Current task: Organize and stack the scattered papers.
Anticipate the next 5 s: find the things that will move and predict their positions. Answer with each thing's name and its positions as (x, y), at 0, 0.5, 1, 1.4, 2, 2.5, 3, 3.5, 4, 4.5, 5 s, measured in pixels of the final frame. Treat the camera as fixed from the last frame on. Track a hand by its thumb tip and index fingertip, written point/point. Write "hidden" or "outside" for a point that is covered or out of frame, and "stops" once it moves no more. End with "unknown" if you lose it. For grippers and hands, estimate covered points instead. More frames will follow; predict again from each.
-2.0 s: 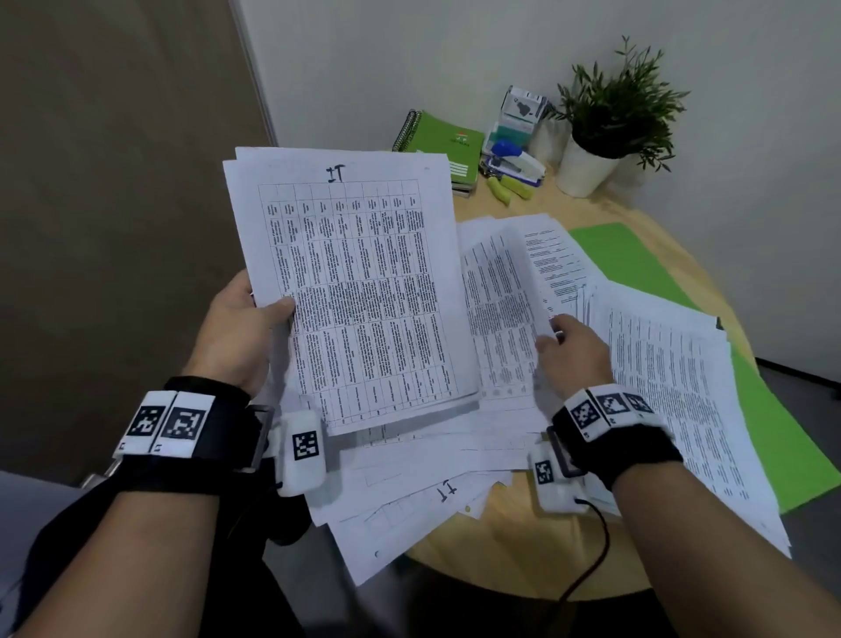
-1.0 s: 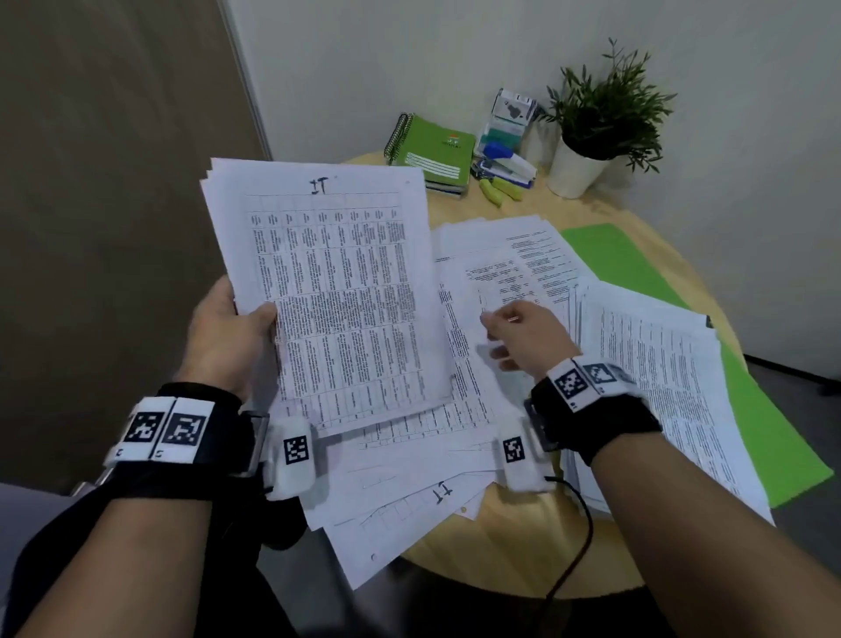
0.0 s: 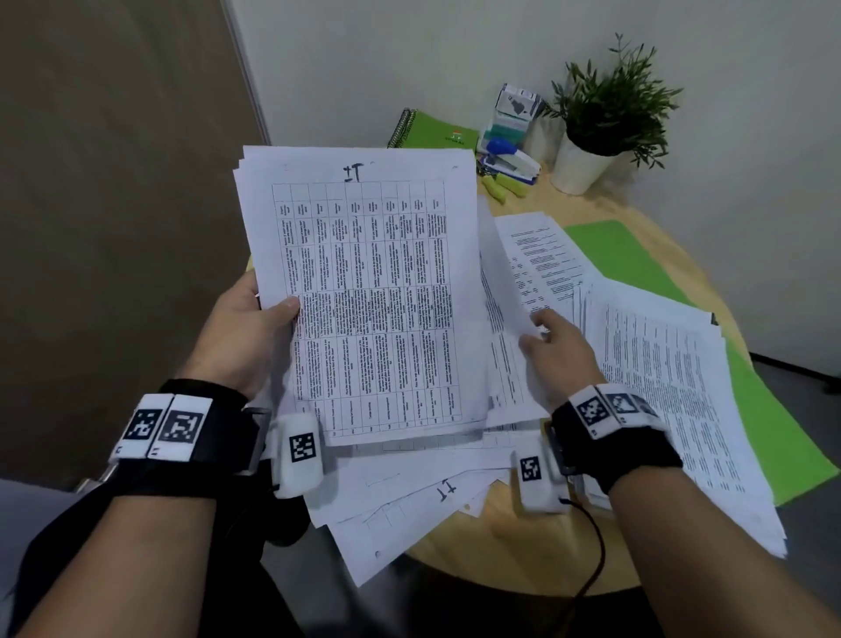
printed paper stack marked IT: (365, 297) (419, 323) (557, 370) (678, 415) (672, 407) stops
printed table paper stack: hidden hidden (411, 339) (411, 339) (411, 339) (411, 339) (459, 299) (344, 309) (383, 311) (369, 323) (384, 342)
left hand: (296, 301)/(305, 265) (340, 333)/(340, 312) (479, 365)/(481, 334) (617, 394)/(590, 340) (560, 347)/(544, 299) (363, 324)/(362, 293) (359, 311)/(342, 293) (288, 314)/(285, 282) (311, 314)/(311, 284) (304, 300)/(306, 284) (326, 316)/(324, 295)
right hand: (524, 335)/(515, 328) (502, 335)/(505, 330) (631, 387)/(633, 368) (729, 431)/(749, 423) (676, 390)/(689, 377) (485, 392)/(525, 370) (538, 325)/(529, 309) (467, 377)/(498, 358) (521, 321)/(508, 303) (509, 302)/(542, 292) (543, 295)/(549, 283)

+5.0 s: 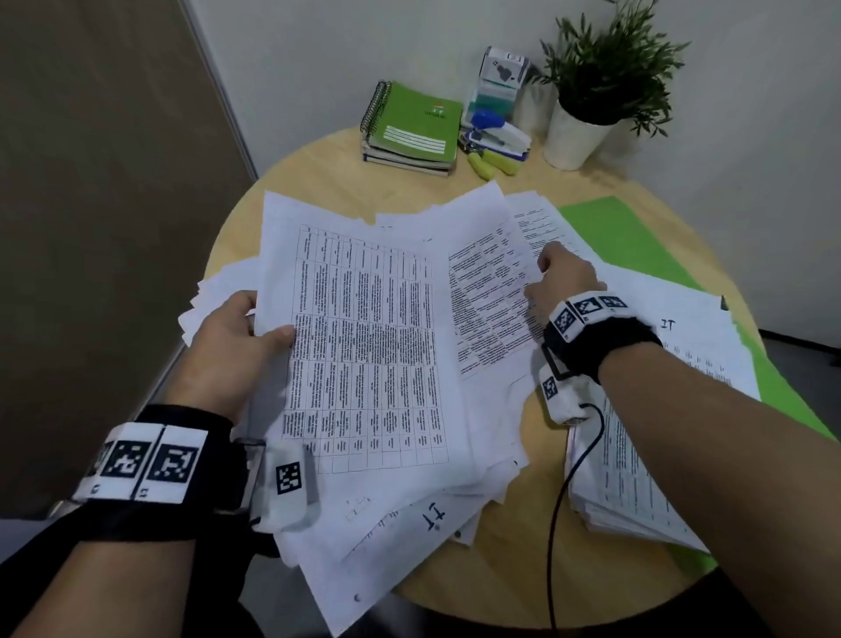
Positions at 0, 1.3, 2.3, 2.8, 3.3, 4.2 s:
printed table paper stack: (364, 345) (394, 352) (300, 314) (314, 302) (355, 304) (305, 306)
left hand: (289, 327)/(287, 301) (305, 322)/(316, 302) (218, 315)/(210, 283) (237, 310)/(230, 270) (274, 311)/(273, 281) (229, 304)/(215, 275)
right hand: (537, 286)/(543, 272) (456, 210)/(447, 211) (439, 388)/(477, 339) (557, 305)/(550, 313) (476, 341)/(479, 347) (442, 403)/(462, 359)

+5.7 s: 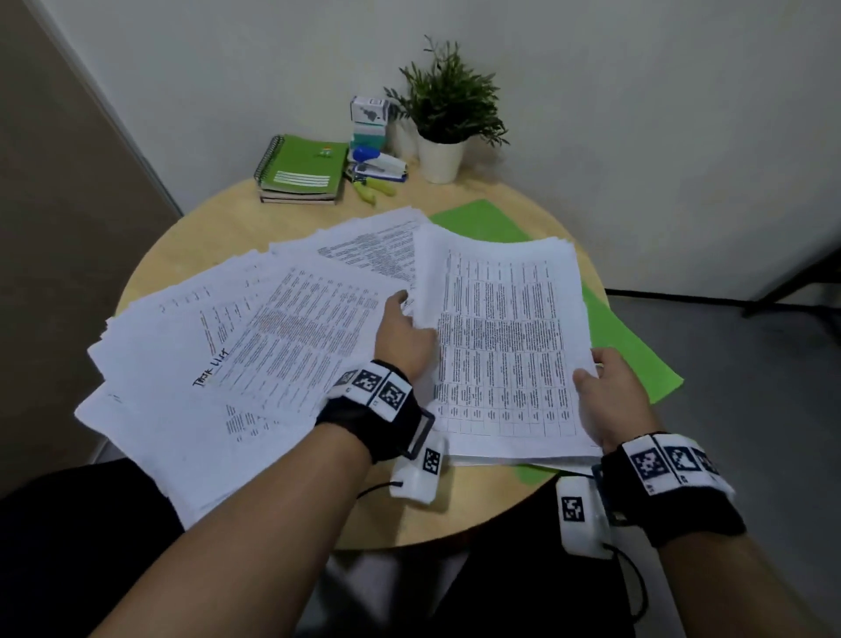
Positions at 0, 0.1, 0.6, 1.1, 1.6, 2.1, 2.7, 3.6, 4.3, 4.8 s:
printed paper stack marked Task List: (302, 335) (302, 335) (302, 335) (293, 336) (296, 328) (180, 329) (197, 348) (192, 344) stops
left hand: (430, 330)/(404, 291) (453, 344)/(419, 305) (426, 339)/(405, 300) (204, 328)/(205, 304) (193, 337)/(192, 316) (122, 349)/(111, 316) (134, 351)/(129, 321) (122, 340)/(119, 318) (110, 335)/(108, 306) (117, 334)/(115, 310)
right hand: (578, 371)/(578, 360) (573, 381)/(588, 375) (556, 352)/(585, 337) (336, 353)/(391, 337) (380, 319)/(379, 309) (327, 323)/(343, 329) (353, 358)/(373, 340) (329, 346)/(348, 349) (380, 324)/(374, 327) (321, 337)/(336, 342)

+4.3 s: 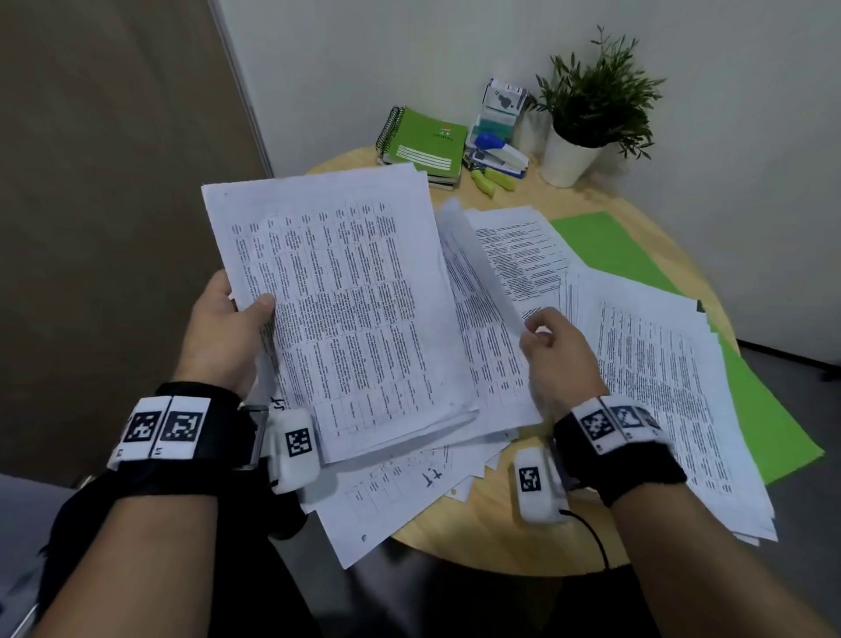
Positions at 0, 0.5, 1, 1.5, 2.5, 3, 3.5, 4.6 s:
printed paper stack marked Task List: (342, 313) (340, 319) (344, 306) (337, 328) (333, 316) (332, 306) (340, 286) (386, 310)
left hand: (266, 297)/(265, 266) (270, 297)/(268, 271) (270, 297)/(271, 271) (262, 300)/(262, 276) (264, 288)/(265, 265) (265, 281)/(268, 258) (267, 279)/(277, 250) (305, 284)/(316, 263)
right hand: (529, 335)/(525, 338) (465, 337)/(475, 344) (504, 335)/(498, 334) (459, 297)/(456, 305) (469, 298)/(533, 298) (468, 332)/(522, 309) (497, 318)/(484, 306) (525, 309)/(486, 333)

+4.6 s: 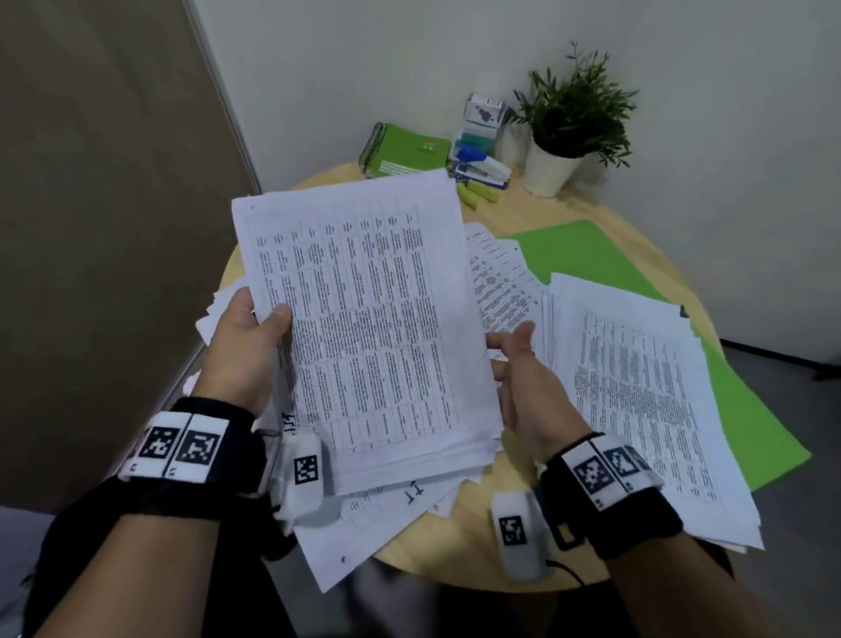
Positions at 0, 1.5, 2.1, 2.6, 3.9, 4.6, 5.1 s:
printed paper stack marked Task List: (364, 326) (634, 390) stops
printed table paper stack: (499, 283) (499, 283) (461, 305) (449, 313) (351, 269) (331, 252) (334, 248)
left hand: (282, 303)/(292, 281) (520, 362)/(514, 323) (414, 354)/(414, 329) (419, 359)/(416, 339) (288, 307)/(298, 277) (278, 286)/(279, 260) (272, 287)/(276, 255)
right hand: (501, 322)/(464, 347) (657, 391)/(658, 382) (491, 338)/(507, 370) (488, 341)/(511, 360) (485, 381)/(495, 368) (457, 323)/(472, 334) (503, 331)/(498, 327)

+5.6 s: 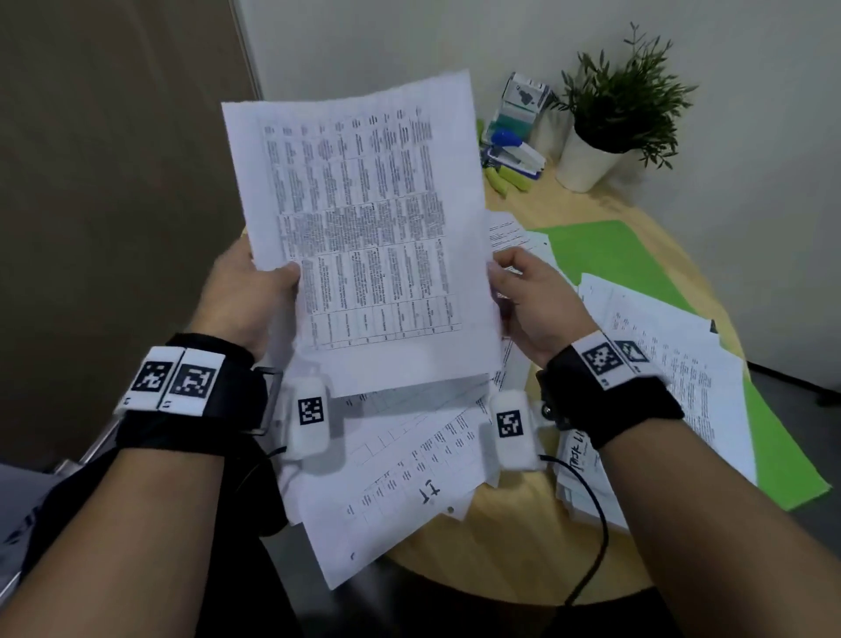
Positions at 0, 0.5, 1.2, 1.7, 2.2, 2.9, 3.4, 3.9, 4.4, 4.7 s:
printed table paper stack: (364, 234) (315, 226) (329, 237) (344, 233) (459, 277) (662, 408) stops
printed table sheet: hidden hidden hidden hidden (292, 318) (292, 318) (292, 318) (292, 318) (377, 341) (416, 267)
left hand: (296, 268)/(299, 235) (254, 258)/(254, 221) (263, 262)/(263, 227) (277, 265)/(284, 226) (386, 298)/(394, 260) (603, 416)/(579, 358) (624, 407)/(589, 337) (394, 294)/(398, 262) (337, 301)/(339, 279) (327, 285)/(287, 249)
right hand: (481, 270)/(485, 274) (465, 331)/(473, 322) (459, 309)/(462, 308) (501, 301)/(497, 280) (593, 296)/(556, 319) (720, 447)/(744, 450) (737, 435)/(761, 423) (499, 360)/(511, 346) (457, 358)/(455, 346) (506, 325)/(504, 320)

